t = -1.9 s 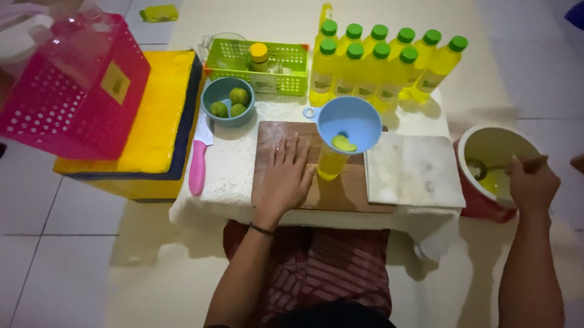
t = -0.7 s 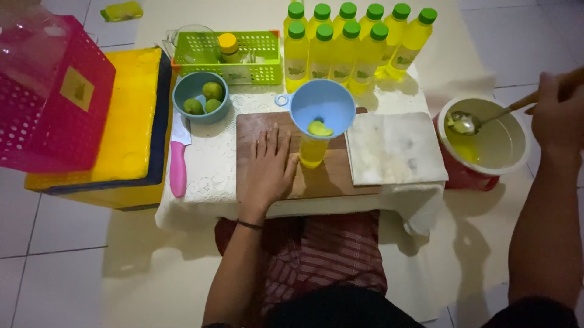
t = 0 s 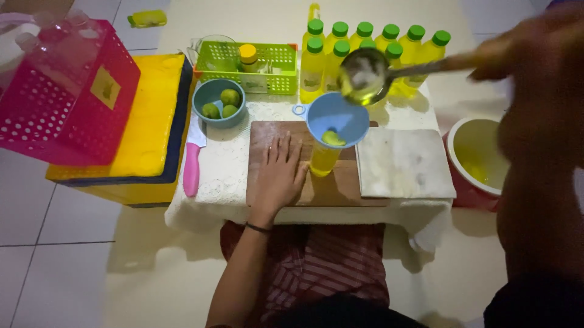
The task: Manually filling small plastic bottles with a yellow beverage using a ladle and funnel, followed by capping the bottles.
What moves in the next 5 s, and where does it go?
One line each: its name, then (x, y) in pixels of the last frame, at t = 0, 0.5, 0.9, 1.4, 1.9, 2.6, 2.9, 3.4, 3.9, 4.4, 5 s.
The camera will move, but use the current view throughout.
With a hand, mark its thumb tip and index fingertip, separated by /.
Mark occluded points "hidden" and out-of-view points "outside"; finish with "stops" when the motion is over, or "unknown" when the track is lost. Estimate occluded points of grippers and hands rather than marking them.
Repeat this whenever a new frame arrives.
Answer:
metal ladle with wooden handle: (447, 64) (395, 142) (404, 141) (528, 118) (491, 159) (488, 161) (490, 162) (489, 162) (496, 158) (498, 154) (494, 160)
right hand: (507, 40)/(488, 52) (397, 192)/(415, 182) (417, 198)/(428, 186) (542, 107)/(543, 112) (495, 152)/(503, 151) (491, 153)/(496, 158) (492, 158)/(495, 156) (490, 155)/(493, 158) (509, 152)/(511, 154) (506, 155)/(505, 159) (504, 153)/(513, 151)

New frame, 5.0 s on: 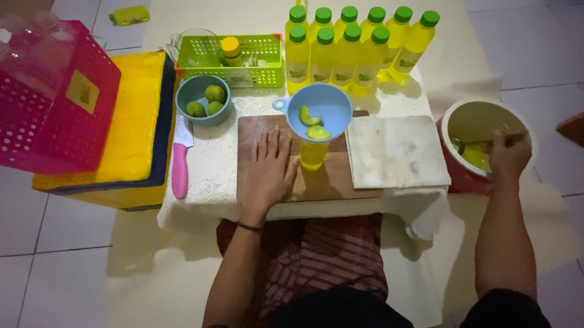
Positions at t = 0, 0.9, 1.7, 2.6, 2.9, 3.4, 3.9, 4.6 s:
metal ladle with wooden handle: (488, 142) (522, 123) (421, 41) (533, 62) (503, 125) (489, 144) (485, 147) (498, 143)
right hand: (499, 134)/(508, 131) (561, 109)/(562, 110) outside/(475, 10) outside/(557, 63) (523, 112)/(525, 115) (503, 134)/(505, 133) (494, 135)/(498, 134) (517, 136)/(516, 136)

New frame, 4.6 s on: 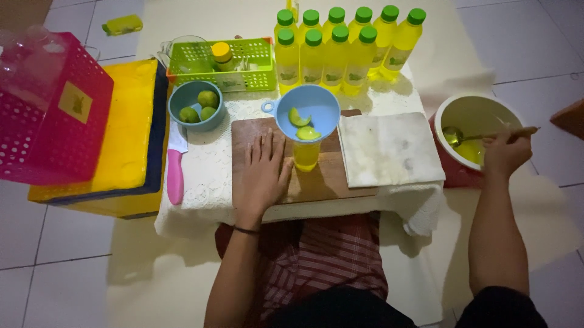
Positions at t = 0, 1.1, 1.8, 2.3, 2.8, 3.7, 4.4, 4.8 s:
metal ladle with wooden handle: (491, 136) (490, 134) (515, 119) (490, 40) (369, 77) (523, 68) (490, 136) (519, 102)
right hand: (510, 128)/(509, 128) (509, 126)/(509, 129) (558, 101)/(557, 105) outside (405, 79)/(415, 91) (570, 53)/(542, 61) (509, 120)/(508, 125) (575, 74)/(548, 88)

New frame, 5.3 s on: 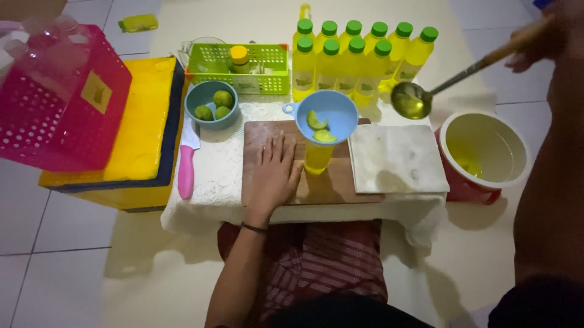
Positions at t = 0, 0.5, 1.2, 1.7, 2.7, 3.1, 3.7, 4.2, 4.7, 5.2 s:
metal ladle with wooden handle: (484, 62) (410, 61) (428, 92) (537, 97) (487, 156) (488, 155) (485, 155) stops
blue plastic funnel: (327, 118) (327, 118) (327, 118) (327, 118) (331, 102) (327, 104) (289, 79) (194, 25) (208, 46) (202, 44)
left hand: (301, 164)/(291, 139) (301, 164)/(291, 138) (300, 163)/(290, 138) (301, 162)/(290, 135) (323, 137)/(314, 79) (320, 132)/(313, 86) (283, 101)/(279, 67) (211, 41)/(174, 24) (226, 54)/(180, 37) (228, 100)/(194, 78)
right hand: (534, 22)/(514, 33) (489, 17)/(488, 17) (520, 165)/(517, 114) (573, 87)/(547, 104) (492, 147)/(493, 149) (491, 147)/(491, 149) (489, 146)/(490, 149) stops

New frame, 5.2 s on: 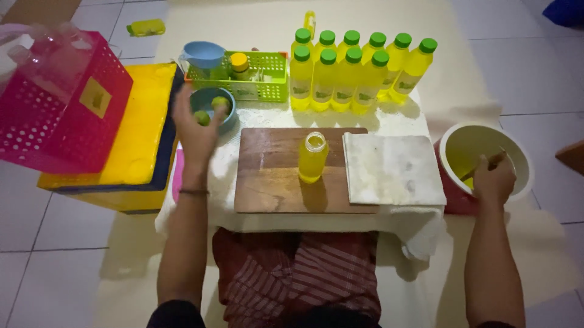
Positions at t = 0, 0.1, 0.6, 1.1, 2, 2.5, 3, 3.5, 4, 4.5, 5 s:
metal ladle with wooden handle: (484, 167) (482, 167) (475, 168) (475, 167) (471, 164) (471, 165) (472, 166) (476, 166) stops
green bottle cap: hidden hidden hidden hidden hidden hidden hidden hidden hidden (250, 70) (266, 149)
left hand: (224, 108)/(191, 85) (249, 138)/(227, 109) (281, 192)/(272, 162) (58, 112)/(60, 104) (68, 116)/(48, 98) (228, 39)/(221, 42) (251, 69)/(250, 44) (253, 75)/(253, 65) (248, 73)/(258, 64) (252, 83)/(254, 63) (268, 154)/(254, 149)
right hand: (486, 161)/(488, 160) (484, 159)/(486, 162) (477, 161)/(484, 160) (476, 161)/(483, 160) (473, 157)/(480, 153) (476, 159)/(485, 153) stops

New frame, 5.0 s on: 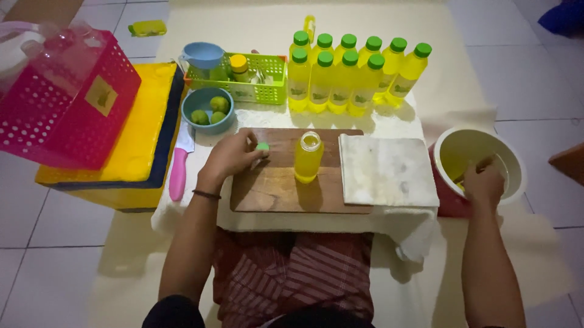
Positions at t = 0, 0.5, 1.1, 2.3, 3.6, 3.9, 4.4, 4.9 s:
metal ladle with wooden handle: (473, 171) (471, 172) (472, 171) (471, 170) (472, 189) stops
green bottle cap: (263, 148) (270, 132) (306, 139) (313, 133) (306, 140) (304, 145) (296, 148) (298, 150)
small plastic bottle of yellow drink: (308, 158) (308, 158) (308, 158) (308, 158) (308, 158) (300, 168) (295, 171) (301, 173)
left hand: (265, 153)/(251, 148) (274, 141)/(267, 126) (306, 150)/(304, 129) (307, 147)/(306, 140) (314, 153)/(312, 134) (309, 158)/(309, 133) (296, 158)/(305, 138) (308, 157)/(287, 152)
right hand: (474, 164)/(478, 166) (471, 167)/(479, 166) (471, 166)/(475, 169) (470, 165)/(476, 164) (312, 178)/(324, 135) (287, 167)/(295, 138) (281, 175)/(281, 153) (279, 171)/(313, 142)

